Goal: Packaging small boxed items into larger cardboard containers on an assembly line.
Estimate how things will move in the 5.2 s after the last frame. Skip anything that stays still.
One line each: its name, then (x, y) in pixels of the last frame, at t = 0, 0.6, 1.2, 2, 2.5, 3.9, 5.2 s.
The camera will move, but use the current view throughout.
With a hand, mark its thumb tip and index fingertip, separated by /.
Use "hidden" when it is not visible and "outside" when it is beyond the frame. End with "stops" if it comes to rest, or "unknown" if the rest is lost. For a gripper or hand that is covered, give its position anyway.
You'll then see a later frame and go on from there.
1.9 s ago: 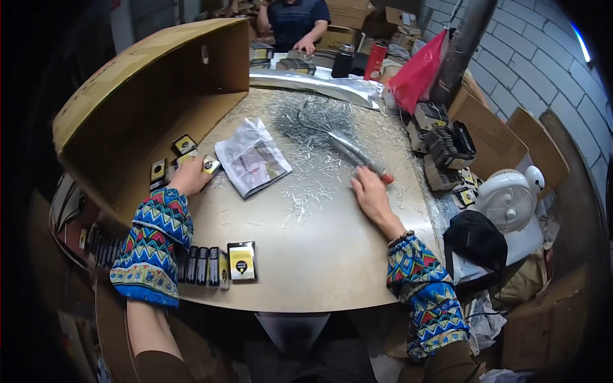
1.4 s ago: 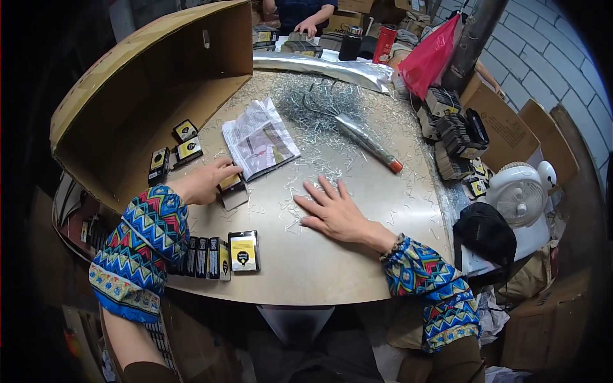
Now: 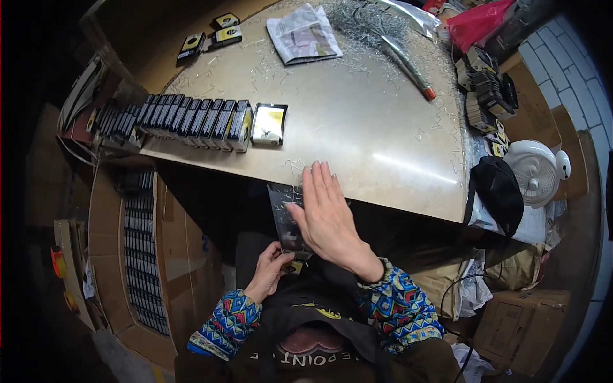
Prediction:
small black and yellow box: (293, 265) (294, 259) (283, 256) (292, 228) (288, 224) (287, 224) (289, 128)
small black and yellow box: (269, 124) (269, 124) (269, 124) (269, 124) (269, 124) (269, 124) (261, 163)
left hand: (292, 254)/(291, 247) (305, 266)/(296, 247) (302, 264)/(277, 234) (309, 241)/(281, 205) (307, 236)/(277, 202) (304, 233)/(283, 211) (267, 164)/(252, 138)
right hand: (291, 205)/(310, 169) (320, 223)/(310, 218) (298, 264)/(298, 248) (319, 218)/(315, 205) (310, 235)/(310, 213) (302, 236)/(297, 222) (289, 152)/(289, 104)

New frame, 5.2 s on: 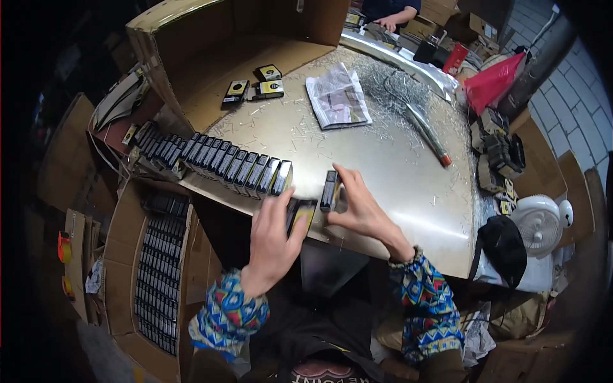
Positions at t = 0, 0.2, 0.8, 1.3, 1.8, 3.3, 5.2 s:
small black and yellow box: (329, 191) (321, 170) (313, 185) stops
small black and yellow box: (301, 216) (302, 205) (304, 168) stops
small black and yellow box: (269, 89) (269, 89) (292, 114) (291, 120) (245, 195) (303, 308) (322, 275)
left hand: (306, 218)/(296, 194) (315, 171)/(313, 149) (276, 114)/(294, 108) (288, 130)/(289, 101) (240, 166)/(249, 158) (307, 318)/(298, 288) (328, 289)/(314, 252)
right hand: (324, 209)/(329, 166) (315, 207)/(330, 164) (426, 142)/(438, 133) (406, 191)/(409, 173) (386, 200)/(386, 183) (322, 307)/(319, 295) (345, 269)/(345, 265)

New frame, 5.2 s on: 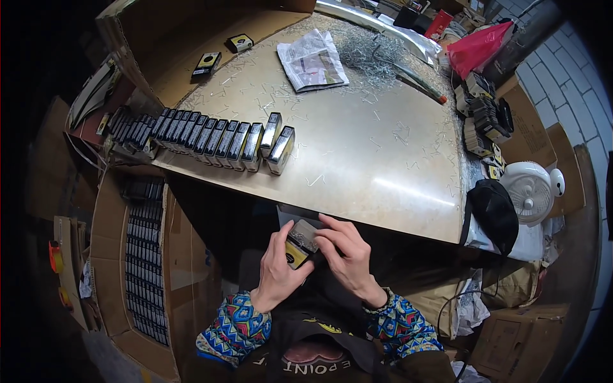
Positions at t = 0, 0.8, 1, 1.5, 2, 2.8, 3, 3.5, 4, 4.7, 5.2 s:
small black and yellow box: (300, 245) (299, 247) (297, 245) (349, 180) (298, 152) stops
small black and yellow box: (206, 64) (206, 64) (206, 64) (206, 64) (206, 64) (232, 63) (237, 57) (233, 163) (274, 275) (299, 280) (285, 281)
left hand: (310, 261)/(290, 222) (310, 254)/(293, 232) (308, 251)/(293, 235) (319, 211)/(307, 179) (228, 101)/(234, 90) (226, 77)/(220, 67) (239, 63)/(235, 61) (227, 141)/(239, 135) (271, 261)/(276, 256) (299, 276)/(299, 268) (293, 292)/(278, 262)
right hand: (324, 237)/(325, 233) (308, 250)/(308, 238) (306, 254)/(306, 245) (364, 193)/(364, 177) (428, 138)/(435, 129) (427, 112)/(432, 106) (383, 111)/(385, 100) (332, 120)/(333, 104) (332, 155)/(336, 135) (332, 258)/(315, 246) (300, 291)/(289, 277)

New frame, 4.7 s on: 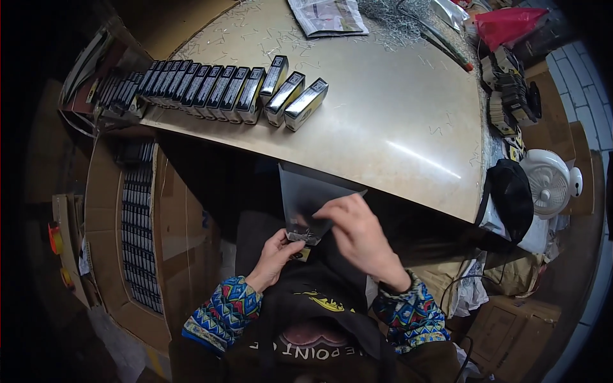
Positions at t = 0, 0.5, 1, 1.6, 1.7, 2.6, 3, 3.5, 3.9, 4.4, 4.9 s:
small black and yellow box: (301, 248) (286, 248) (292, 236) (297, 221) (295, 217) (322, 98) stops
small black and yellow box: outside outside outside outside outside outside outside (271, 6) outside (252, 226) (298, 246)
folded newspaper: (328, 13) (328, 13) (328, 13) (328, 13) (328, 13) (325, 8) outside (321, 32) stops
left hand: (301, 242)/(301, 233) (294, 258)/(279, 226) (307, 243)/(285, 216) (310, 232)/(292, 206) (309, 230)/(292, 204) (306, 31)/(310, 29) outside (264, 21)/(260, 11) (257, 2)/outside (248, 213)/(254, 208) (297, 237)/(297, 225)
right hand: (339, 227)/(321, 213) (302, 260)/(290, 245) (304, 243)/(303, 225) (307, 227)/(306, 215) (306, 228)/(307, 220) (358, 49)/(364, 39) (300, 14)/outside (335, 98)/(330, 71) (370, 135)/(371, 114) (360, 130)/(372, 104) (331, 154)/(335, 125)

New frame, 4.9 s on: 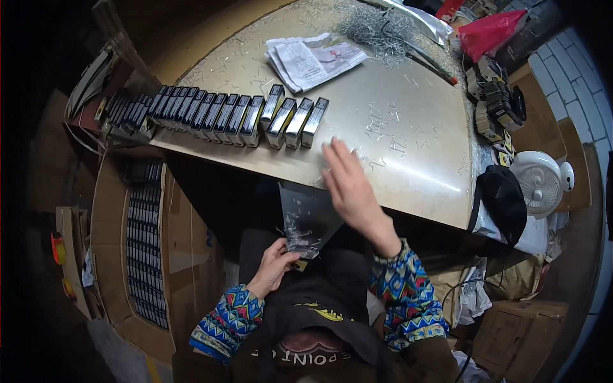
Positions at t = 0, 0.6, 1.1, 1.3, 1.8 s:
small black and yellow box: (299, 261) (297, 264) (304, 246) (302, 237) (299, 227)
left hand: (297, 253)/(298, 242) (304, 271)/(293, 244) (314, 254)/(294, 217) (307, 248)/(286, 208) (314, 242)/(285, 201)
right hand: (326, 173)/(328, 146) (307, 272)/(298, 261) (322, 235)/(317, 228) (326, 222)/(325, 212) (327, 222)/(326, 212)

